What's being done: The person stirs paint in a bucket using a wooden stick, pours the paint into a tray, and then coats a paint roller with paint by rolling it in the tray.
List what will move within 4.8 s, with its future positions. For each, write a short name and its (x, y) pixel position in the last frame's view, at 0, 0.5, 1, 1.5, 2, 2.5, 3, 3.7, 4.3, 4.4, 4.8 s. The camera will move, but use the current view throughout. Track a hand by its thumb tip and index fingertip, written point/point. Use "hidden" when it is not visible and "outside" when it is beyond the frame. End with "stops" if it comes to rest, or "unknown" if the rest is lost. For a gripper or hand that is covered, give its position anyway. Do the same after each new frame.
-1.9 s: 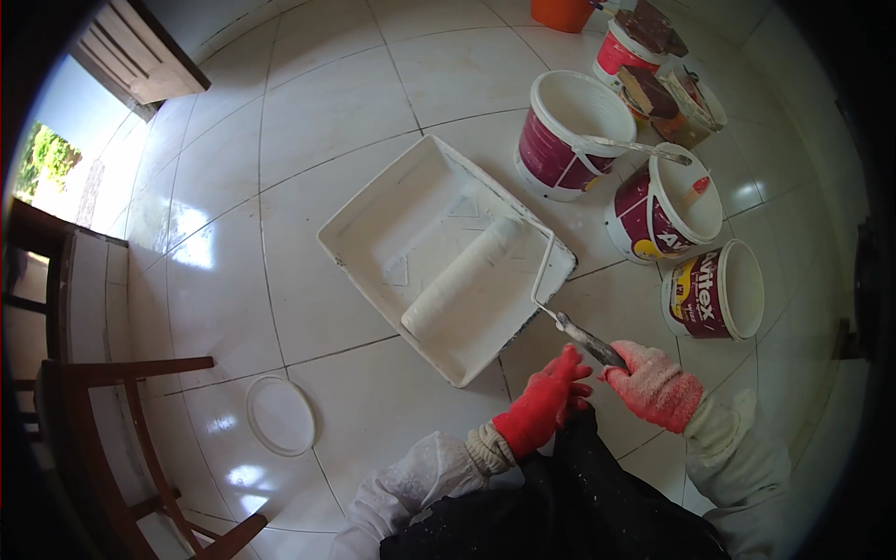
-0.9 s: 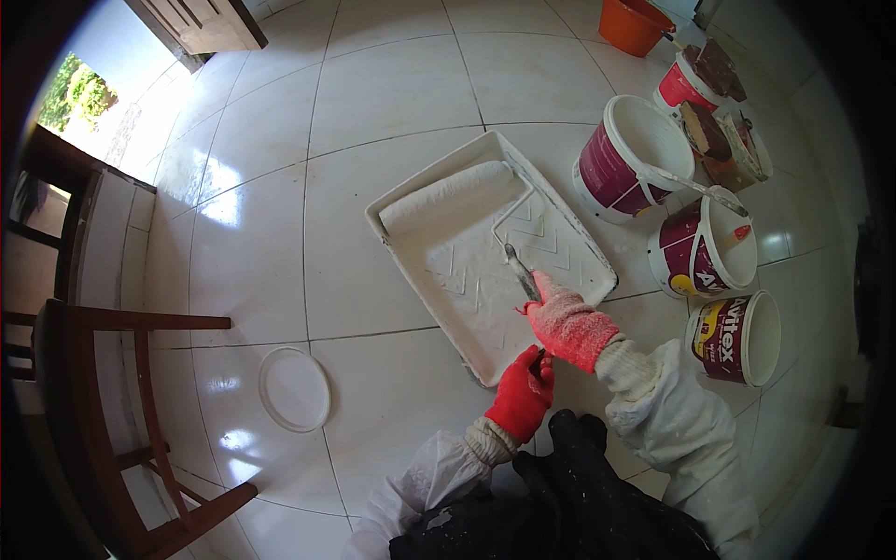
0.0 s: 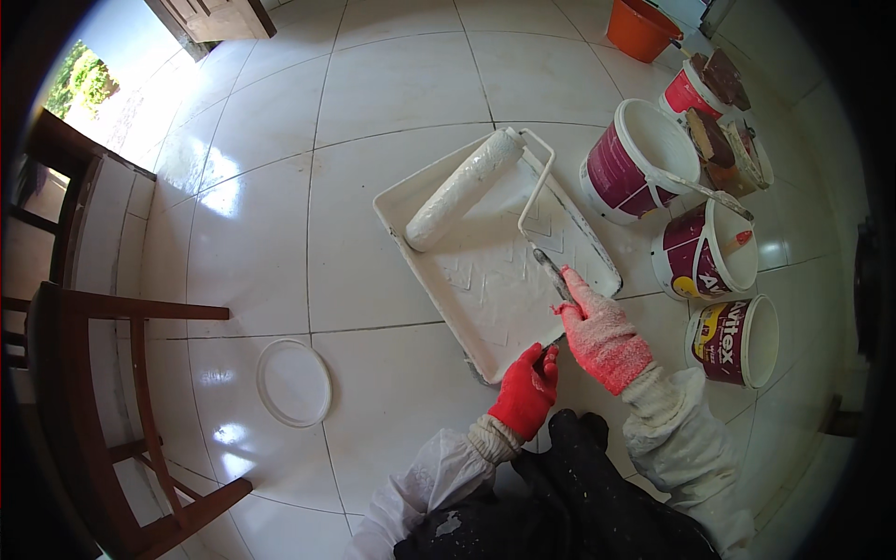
white paint roller: (470, 188) (529, 147) (479, 170) (505, 152) (521, 149) (485, 197) (481, 230) (464, 192) (530, 173) (536, 162) (503, 175)
right hand: (570, 308)/(570, 274) (610, 278)/(615, 244) (585, 301)/(586, 264) (588, 283)/(591, 249) (605, 286)/(607, 249) (588, 328)/(588, 294) (576, 342)/(572, 316) (542, 303)/(545, 278) (601, 309)/(607, 274) (601, 298)/(607, 264) (585, 307)/(588, 275)

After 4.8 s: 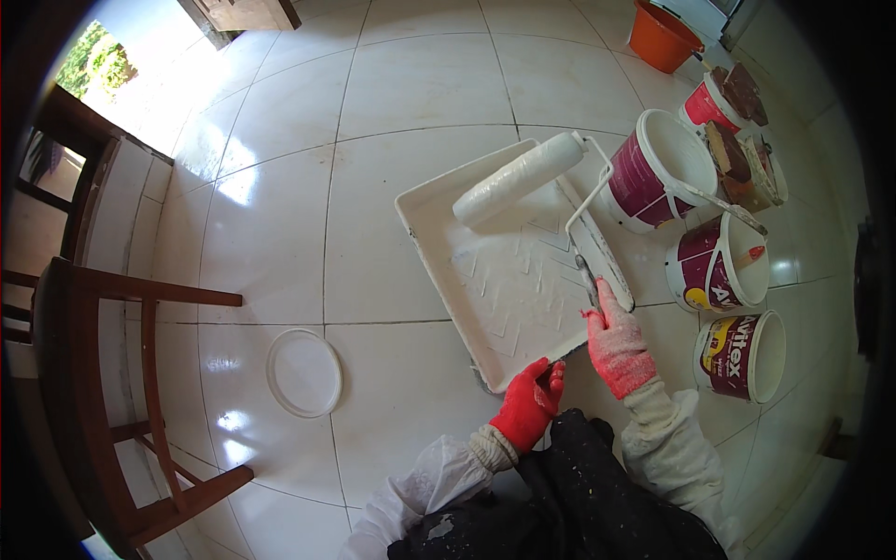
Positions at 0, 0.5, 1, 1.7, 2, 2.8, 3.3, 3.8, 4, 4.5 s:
white paint roller: (524, 178) (522, 163) (529, 164) (573, 154) (547, 137) (542, 153) (536, 166) (544, 242) (556, 301) (531, 280)
left hand: (541, 362)/(552, 364) (541, 363)/(553, 364) (543, 362)/(555, 364) (544, 361)/(551, 364) (545, 362)/(554, 364) (546, 361)/(553, 363) (542, 361)/(553, 364) (547, 370)/(559, 367) (563, 388)/(569, 368) (556, 368)/(564, 364)
right hand: (598, 312)/(603, 281) (592, 300)/(599, 266) (600, 301)/(606, 266) (642, 296)/(650, 258) (616, 284)/(624, 245) (609, 299)/(617, 261) (610, 308)/(614, 274) (643, 382)/(645, 349) (649, 429)/(647, 402) (624, 391)/(617, 374)

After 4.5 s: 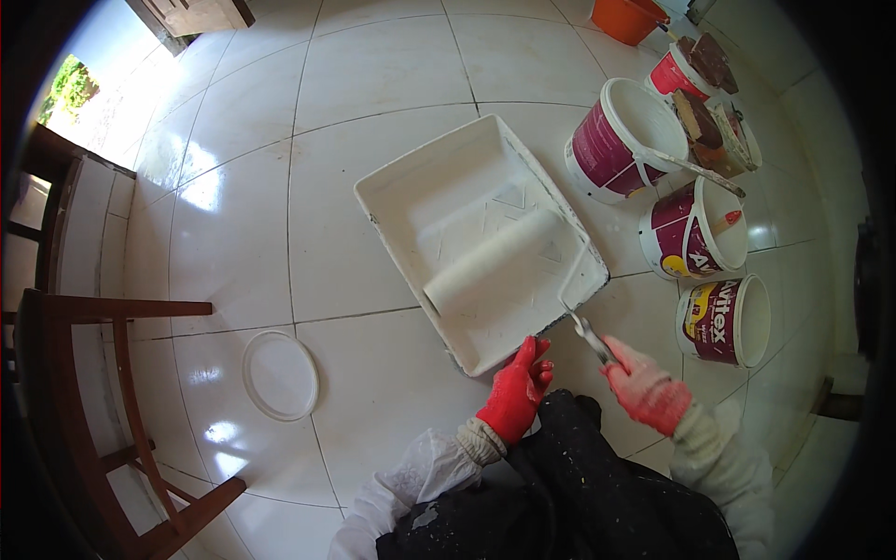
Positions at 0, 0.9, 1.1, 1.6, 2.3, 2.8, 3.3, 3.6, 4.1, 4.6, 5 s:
white paint roller: (500, 258) (493, 247) (464, 207) (455, 181) (466, 184) (531, 135) (472, 158) (471, 187) (482, 178) (490, 170) (490, 170)
left hand: (534, 346)/(543, 341) (532, 340)/(539, 341) (531, 340)/(538, 340) (531, 341)/(539, 339) (532, 340)/(540, 339) (535, 340)/(538, 341) (532, 341)/(538, 340) (530, 342)/(540, 340) (537, 361)/(544, 345) (600, 209)/(584, 209) (614, 137)/(587, 129)
right hand: (608, 365)/(599, 347) (600, 362)/(592, 338) (568, 319)/(565, 294) (545, 291)/(546, 267) (574, 314)/(575, 277) (615, 277)/(621, 239) (567, 300)/(571, 262) (566, 321)/(566, 286) (533, 306)/(537, 280) (749, 218)/(768, 209) (721, 216)/(727, 223)

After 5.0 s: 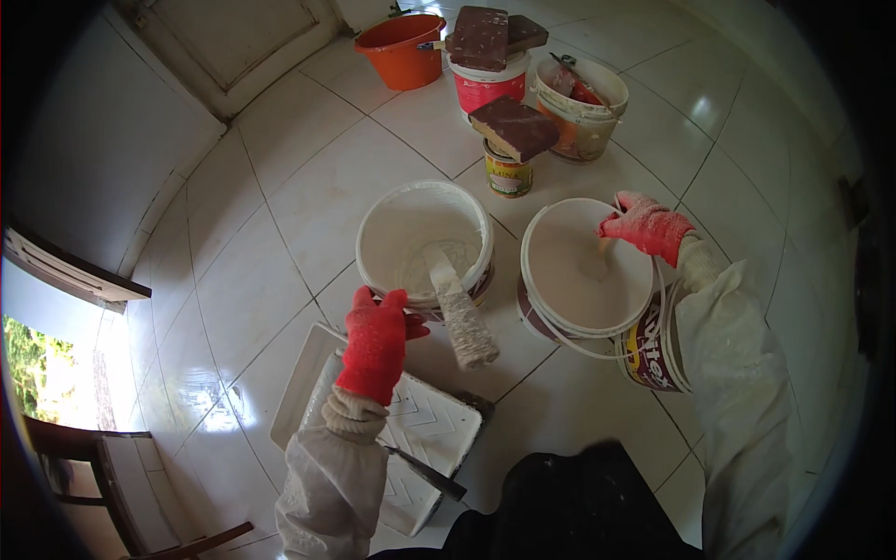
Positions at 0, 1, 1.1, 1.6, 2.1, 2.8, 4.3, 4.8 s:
maroon and white paint bucket: (426, 251) (426, 278) stops
maroon and white Avitex bucket with brush: (585, 270) (587, 274) (592, 262) (553, 200) (511, 206) (496, 210) (594, 230) (606, 253)
left hand: (398, 289)/(384, 285) (577, 366)/(563, 355) (578, 342)/(572, 340) (516, 301)/(539, 311) (480, 310)/(511, 304) (470, 312)/(505, 303) (577, 299)/(572, 313) (574, 314)/(571, 329)
right hand: (602, 230)/(619, 223) (620, 232)/(651, 221) (625, 217)/(659, 208) (595, 122)/(634, 100) (507, 130)/(546, 90) (476, 145)/(508, 103) (631, 188)/(659, 184) (639, 227)/(650, 226)

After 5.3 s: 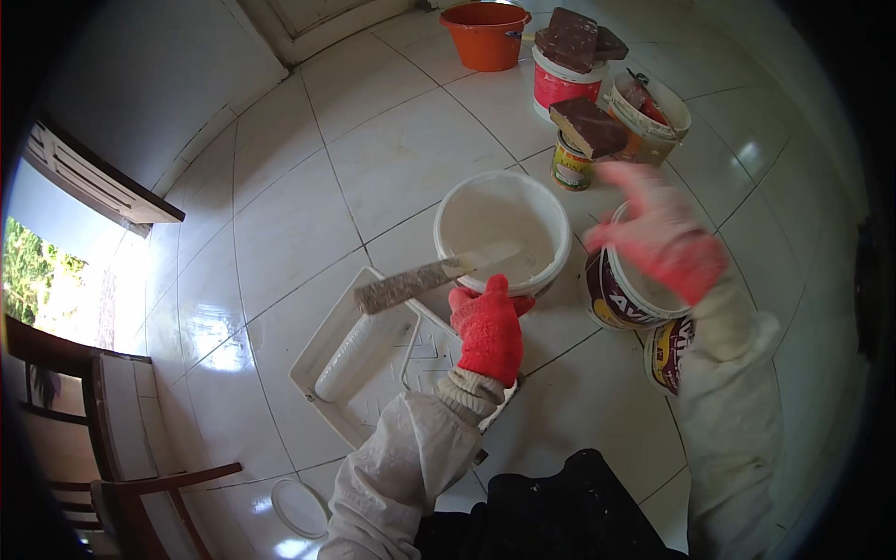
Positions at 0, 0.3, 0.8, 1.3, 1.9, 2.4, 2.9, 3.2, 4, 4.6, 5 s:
maroon and white paint bucket: (501, 235) (511, 200) (199, 449) (229, 503) (256, 501) (258, 517) (230, 523) (225, 524) (224, 517) (225, 521) (268, 517)
paint-covered wooden stirring stick: (434, 276) (390, 263) (341, 468) (298, 463) (282, 452) (293, 479) (309, 500) (331, 504) (352, 510) (398, 474) (475, 460)
left hand: (499, 268)/(491, 287) (482, 270)/(462, 260) (237, 446)/(226, 446) (255, 504)/(249, 505) (267, 501)/(266, 503) (273, 511)/(272, 510) (261, 516)/(252, 518) (254, 513)/(247, 521) (242, 499)/(238, 507) (271, 481)/(261, 488) (326, 466)/(307, 462)
right hand: (603, 236)/(614, 175) (444, 272)/(431, 218) (318, 460)/(290, 448) (292, 473)/(277, 466) (281, 471)/(267, 467) (294, 493)/(281, 492) (301, 501)/(281, 497) (320, 506)/(301, 503) (341, 508)/(321, 499) (381, 457)/(357, 455) (433, 449)/(421, 434)

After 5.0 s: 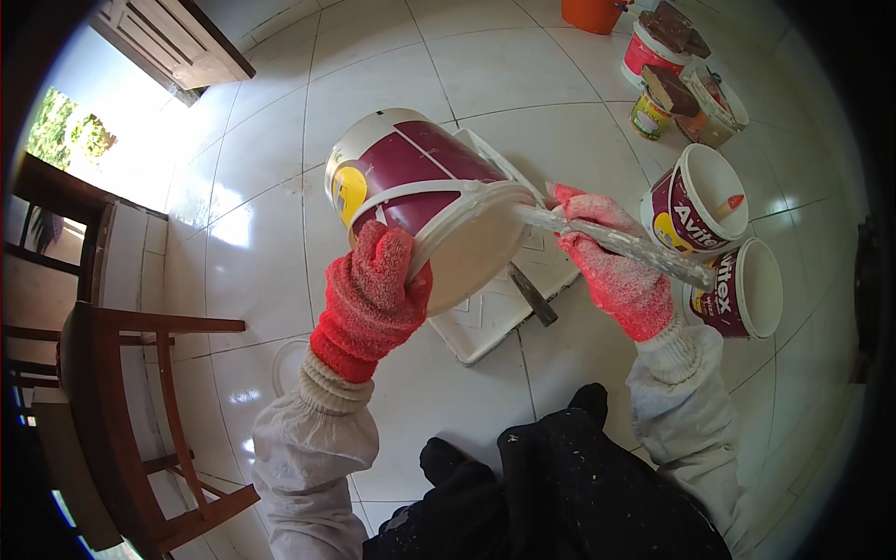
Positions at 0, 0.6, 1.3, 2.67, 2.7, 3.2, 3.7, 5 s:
maroon and white paint bucket: (427, 207) (501, 158) (547, 139) (425, 196) (424, 196) (436, 185) (443, 175) hidden
paint-covered wooden stirring stick: (613, 241) (655, 245) (671, 258) (569, 316) (568, 317) (579, 321) (592, 328) (611, 322)
left hand: (412, 267)/(405, 243) (487, 221)/(490, 185) (530, 215)/(540, 182) (417, 289)/(416, 269) (419, 290)/(419, 272) (427, 293)/(436, 277) (434, 298)/(452, 279) unknown
right hand: (564, 236)/(562, 213) (623, 232)/(625, 209) (640, 243)/(648, 218) (536, 310)/(528, 279) (537, 313)/(529, 277) (540, 320)/(542, 289) (544, 323)/(556, 286) (558, 292)/(567, 209)

